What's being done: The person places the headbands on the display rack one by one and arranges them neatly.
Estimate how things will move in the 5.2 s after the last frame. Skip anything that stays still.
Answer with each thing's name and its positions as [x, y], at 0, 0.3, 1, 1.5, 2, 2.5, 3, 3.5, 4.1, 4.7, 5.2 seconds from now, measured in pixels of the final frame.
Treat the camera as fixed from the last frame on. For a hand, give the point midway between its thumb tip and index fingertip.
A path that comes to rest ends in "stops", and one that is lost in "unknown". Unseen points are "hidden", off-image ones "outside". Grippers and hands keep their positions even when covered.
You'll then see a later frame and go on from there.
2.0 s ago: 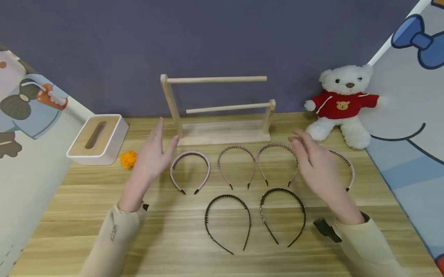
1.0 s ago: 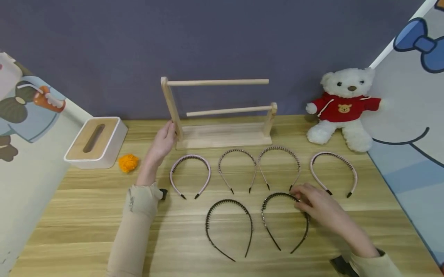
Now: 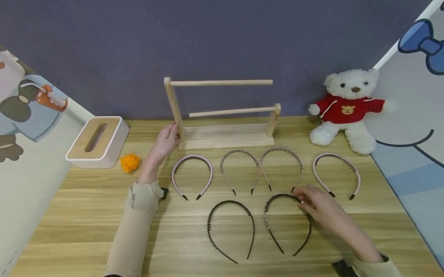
black headband with silver rhinestones: [283, 195] [284, 193] [286, 174] [291, 152] [298, 128] [302, 106] [301, 86] [296, 78] [275, 75] [245, 77] [223, 77]
right hand: [299, 202] [299, 200] [306, 184] [309, 167] [308, 146] [307, 120] [303, 101] [298, 91] [277, 85] [249, 88] [226, 89]

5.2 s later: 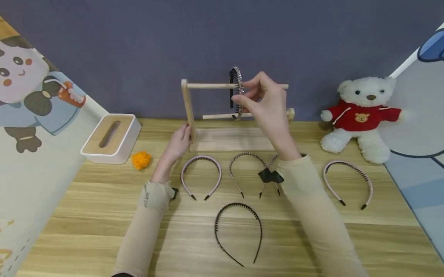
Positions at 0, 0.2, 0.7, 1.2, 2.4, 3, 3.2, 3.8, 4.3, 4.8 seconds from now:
black headband with silver rhinestones: [239, 80] [231, 81] [218, 83] [208, 83] [200, 90] [197, 93] stops
right hand: [241, 92] [233, 93] [218, 92] [207, 90] [200, 93] [215, 93] [225, 105] [233, 176] [242, 204] [243, 207]

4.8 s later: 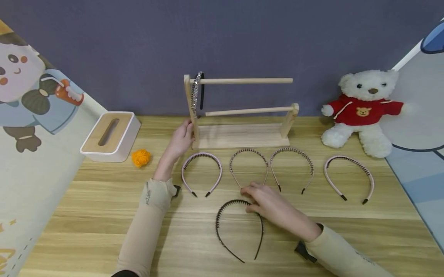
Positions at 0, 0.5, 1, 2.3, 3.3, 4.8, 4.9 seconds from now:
black headband with pink rhinestones: [238, 201] [239, 203] [239, 201] [254, 172] [283, 145] [328, 94] [329, 92]
right hand: [244, 204] [245, 206] [248, 207] [271, 180] [296, 159] [334, 111] [335, 109]

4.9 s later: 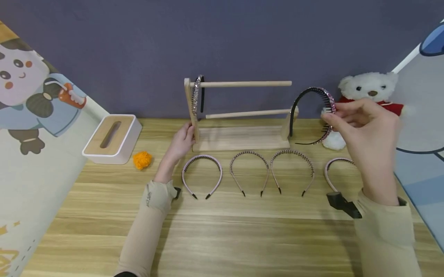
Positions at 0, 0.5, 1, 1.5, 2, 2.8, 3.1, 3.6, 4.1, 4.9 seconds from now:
black headband with pink rhinestones: [327, 95] [330, 90] [328, 85] [320, 77] [309, 72] [289, 70] [279, 71] [267, 70] [254, 71] [237, 73]
right hand: [334, 111] [334, 105] [331, 97] [325, 88] [314, 83] [293, 80] [282, 80] [271, 80] [257, 80] [238, 83]

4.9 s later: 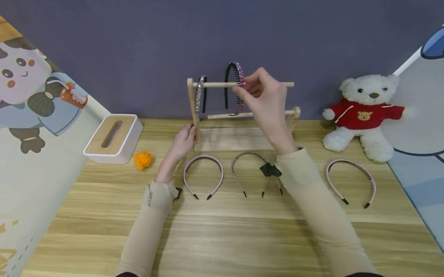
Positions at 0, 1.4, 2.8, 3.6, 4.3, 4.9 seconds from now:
black headband with pink rhinestones: [240, 74] [222, 84] [219, 95] stops
right hand: [241, 83] [220, 93] [237, 98] [312, 123] [361, 153] [371, 167]

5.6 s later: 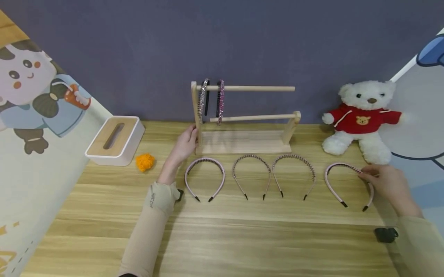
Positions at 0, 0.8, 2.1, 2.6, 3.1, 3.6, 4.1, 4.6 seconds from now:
light pink headband: [348, 165] [346, 160] [349, 150] [350, 140] [350, 134] [349, 125] [350, 120] [356, 107]
right hand: [368, 175] [369, 172] [370, 165] [368, 153] [363, 149] [358, 142] [356, 139] [362, 128]

